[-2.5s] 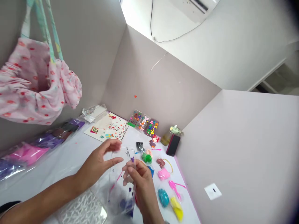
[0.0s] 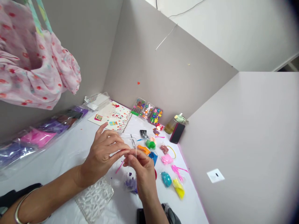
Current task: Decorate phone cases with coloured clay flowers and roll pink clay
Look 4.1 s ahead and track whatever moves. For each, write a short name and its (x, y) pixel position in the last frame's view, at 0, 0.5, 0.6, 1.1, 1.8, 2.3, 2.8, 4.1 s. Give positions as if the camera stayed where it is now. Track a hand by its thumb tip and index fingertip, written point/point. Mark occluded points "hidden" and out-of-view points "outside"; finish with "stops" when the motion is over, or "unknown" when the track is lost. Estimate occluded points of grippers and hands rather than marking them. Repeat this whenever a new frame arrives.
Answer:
left hand: (127, 146)/(129, 150) (127, 148)/(127, 152) (126, 148)/(125, 152) (127, 148)/(126, 149) (124, 149)/(125, 155) (123, 149)/(121, 152) (125, 147)/(123, 151) (120, 146)/(122, 148)
right hand: (129, 154)/(126, 154) (127, 157)/(122, 158) (126, 158)/(121, 159) (127, 155)/(125, 155) (129, 159)/(120, 160) (125, 158)/(124, 155) (128, 157)/(127, 154) (136, 152)/(138, 152)

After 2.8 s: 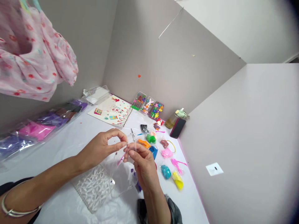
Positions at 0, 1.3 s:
right hand: (129, 150)/(127, 147) (136, 145)/(138, 146)

